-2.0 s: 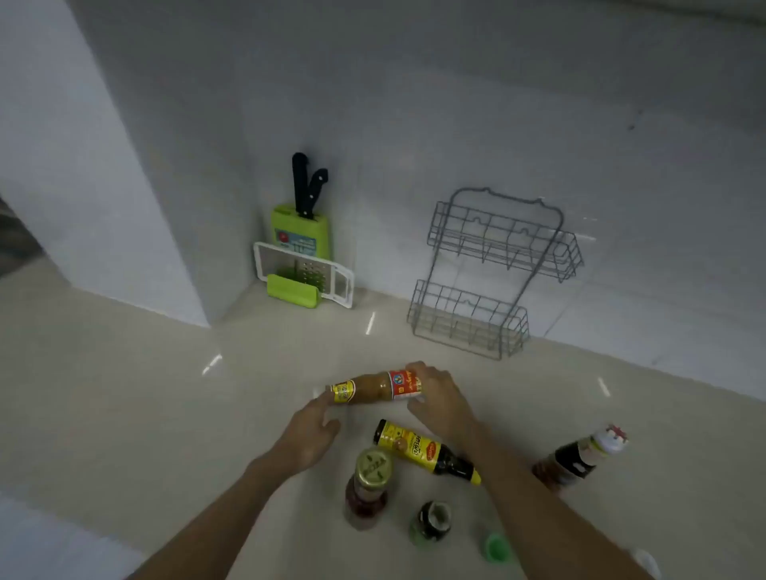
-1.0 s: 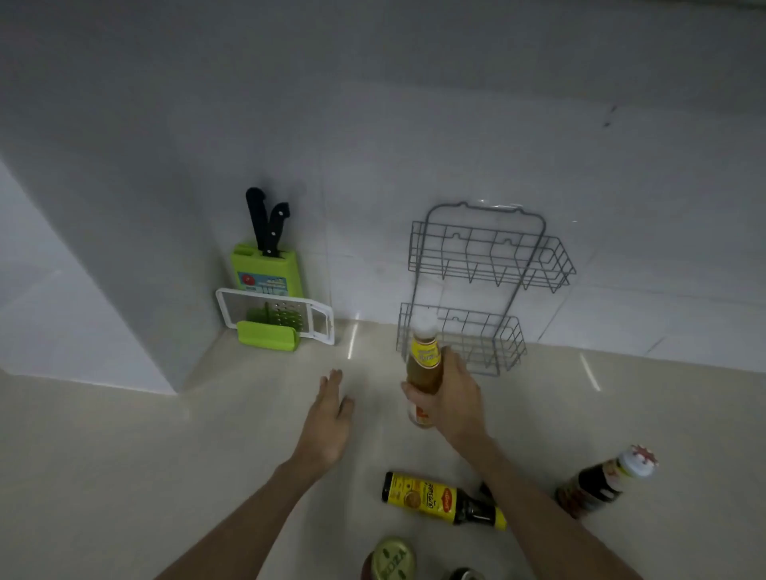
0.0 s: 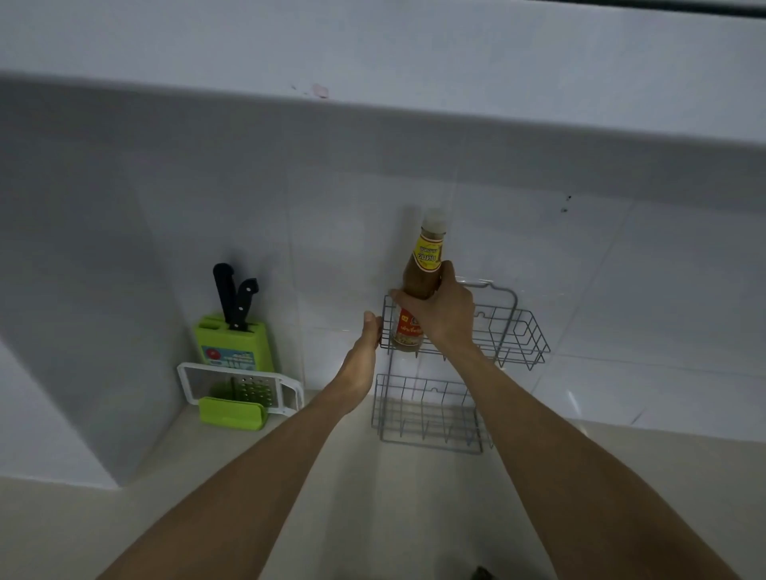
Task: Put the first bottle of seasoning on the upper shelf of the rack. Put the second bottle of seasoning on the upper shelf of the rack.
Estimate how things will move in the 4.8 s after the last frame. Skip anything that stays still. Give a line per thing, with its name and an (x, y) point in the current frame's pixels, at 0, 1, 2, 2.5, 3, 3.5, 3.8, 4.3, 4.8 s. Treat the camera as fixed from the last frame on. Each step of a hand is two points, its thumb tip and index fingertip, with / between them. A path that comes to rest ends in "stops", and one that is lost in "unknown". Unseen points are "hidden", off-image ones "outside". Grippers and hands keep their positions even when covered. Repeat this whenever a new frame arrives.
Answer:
Maggi bottle with yellow cap: hidden hidden outside outside (424, 570) (474, 299) (448, 301) (438, 311) (438, 308)
left hand: (368, 311)/(379, 315) (360, 316)/(377, 322) outside/(375, 554) (354, 571)/(362, 540) (350, 541)/(359, 516) (386, 354)/(370, 316) (419, 331)/(394, 287) (417, 337)/(396, 291) (416, 338)/(397, 290)
right hand: (390, 291)/(424, 275) (390, 297)/(419, 285) outside outside (425, 546)/(439, 513) (500, 267)/(511, 241) (457, 265)/(466, 244) (428, 306)/(439, 283) (426, 317)/(445, 283)

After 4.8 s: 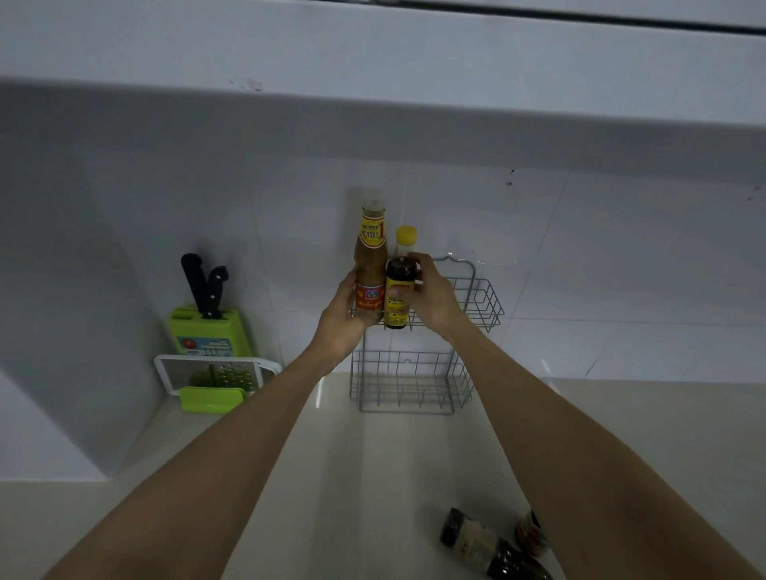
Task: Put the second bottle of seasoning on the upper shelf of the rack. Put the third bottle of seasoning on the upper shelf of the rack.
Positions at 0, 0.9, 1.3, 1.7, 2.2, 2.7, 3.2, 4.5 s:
dark brown bottle with beige label and white cap: (496, 554) (517, 572) (480, 556) (434, 524) (432, 523) (455, 393) (466, 259) (434, 278)
left hand: (381, 310)/(361, 268) (411, 492)/(418, 472) (390, 498)/(398, 481) (369, 497)/(378, 481) (364, 492)/(373, 476) (367, 412)/(375, 389) (393, 300)/(361, 260) (385, 322)/(360, 267)
right hand: (390, 291)/(406, 258) (467, 554)/(475, 511) (456, 547)/(448, 506) (443, 549)/(410, 517) (412, 512)/(424, 515) (439, 393)/(446, 376) (446, 272)/(469, 248) (408, 304)/(429, 269)

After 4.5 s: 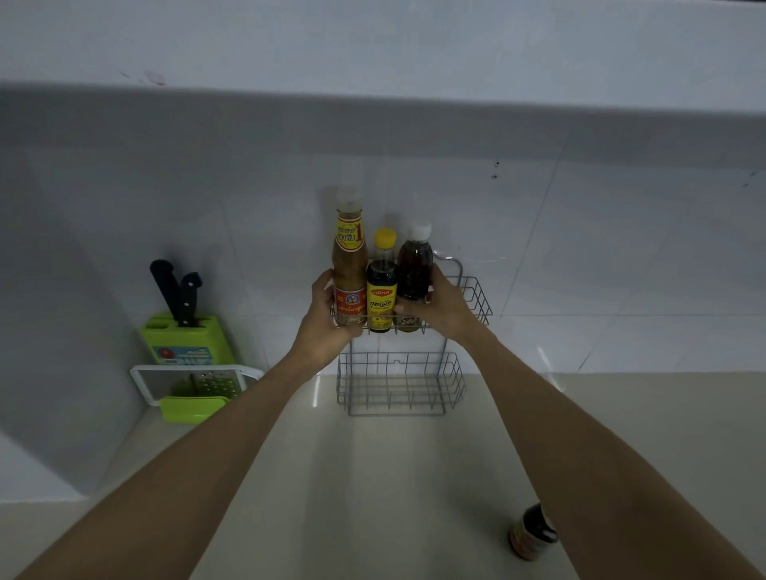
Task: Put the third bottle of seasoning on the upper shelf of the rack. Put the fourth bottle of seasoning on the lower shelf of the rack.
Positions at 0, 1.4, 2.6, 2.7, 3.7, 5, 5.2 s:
red sauce bottle with gold lid: outside outside outside outside outside (362, 362) (360, 365)
left hand: (366, 328)/(338, 270) outside outside outside outside/(319, 573) (335, 410)/(328, 384) (340, 415)/(333, 386)
right hand: (390, 307)/(412, 269) outside outside/(309, 556) outside/(307, 573) outside/(328, 573) (351, 358)/(368, 343) (346, 361)/(365, 349)

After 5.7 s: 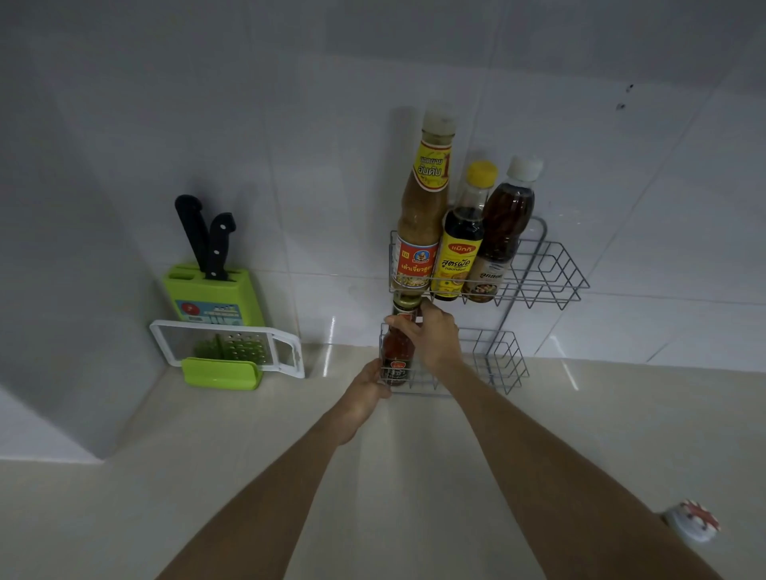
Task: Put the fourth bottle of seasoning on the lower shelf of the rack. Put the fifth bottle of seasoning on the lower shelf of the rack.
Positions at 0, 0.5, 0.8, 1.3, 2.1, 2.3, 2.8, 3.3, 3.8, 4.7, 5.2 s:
dark sauce bottle with red and white cap: (674, 524) (674, 524) (674, 524) (674, 524) (659, 550) (657, 556) (642, 579) (612, 564) (583, 541) (466, 356) (440, 346)
left hand: (388, 399)/(388, 362) (379, 410)/(371, 367) (387, 433)/(385, 387) (524, 527)/(528, 479) (686, 567)/(677, 543) (707, 564)/(678, 526) outside/(687, 546) (669, 566)/(642, 523) (639, 546)/(613, 502) (423, 419)/(391, 356) (412, 396)/(400, 338)
right hand: (388, 317)/(408, 315) (395, 345)/(422, 322) (440, 386)/(457, 363) (674, 486)/(668, 465) (690, 531)/(676, 499) (720, 539)/(692, 490) outside/(679, 503) (675, 527)/(663, 501) (627, 516)/(610, 468) (480, 360)/(486, 345) (446, 330)/(453, 326)

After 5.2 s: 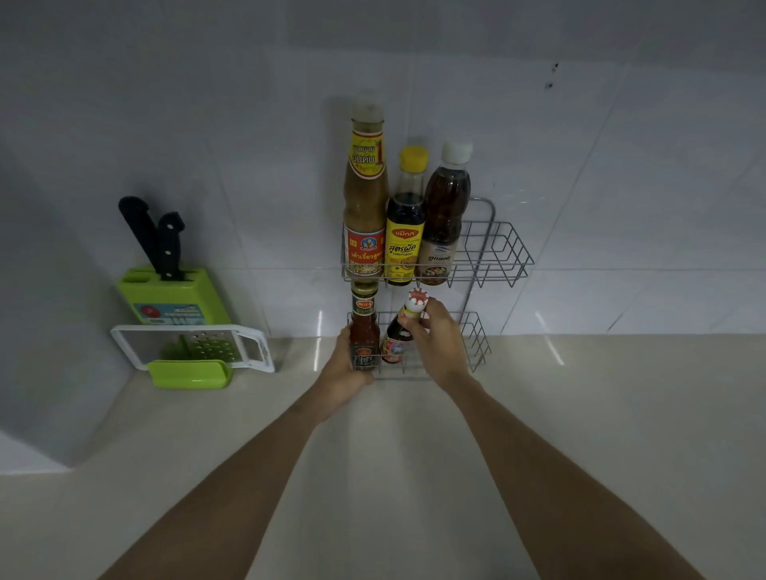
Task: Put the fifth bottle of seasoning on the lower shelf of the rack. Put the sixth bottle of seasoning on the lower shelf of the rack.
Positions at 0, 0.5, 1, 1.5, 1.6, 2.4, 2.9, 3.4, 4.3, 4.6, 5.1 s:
left hand: (374, 380)/(360, 325) (375, 381)/(359, 324) (397, 389)/(379, 341) (610, 559)/(587, 477) outside/(624, 532) outside outside outside outside outside outside
right hand: (403, 314)/(411, 310) (390, 315)/(401, 310) (437, 354)/(446, 322) (720, 544)/(692, 521) outside/(702, 568) outside outside outside outside outside outside

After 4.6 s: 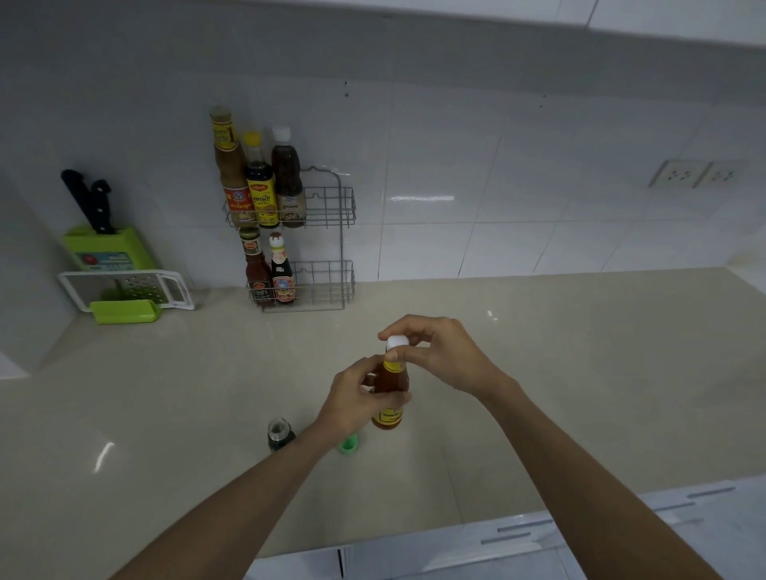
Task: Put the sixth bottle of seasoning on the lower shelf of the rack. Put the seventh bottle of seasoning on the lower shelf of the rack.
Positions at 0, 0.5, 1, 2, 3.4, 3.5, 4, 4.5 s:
orange chili sauce bottle with yellow label: (391, 386) (387, 369) (348, 333) (300, 258) (302, 272) stops
small white bottle cap: (397, 343) (390, 322) (360, 300) (310, 244) (300, 242) stops
left hand: (409, 396)/(403, 367) (404, 378)/(397, 351) (367, 346)/(357, 317) (279, 297)/(272, 263) (283, 308)/(272, 275) (283, 316)/(275, 284) (247, 431)/(281, 388) (298, 459)/(293, 435)
right hand: (387, 353)/(382, 338) (386, 328)/(383, 318) (346, 327)/(349, 306) (299, 252)/(305, 247) (302, 271)/(313, 260) (306, 281)/(312, 269) (336, 440)/(326, 412) (340, 440)/(342, 423)

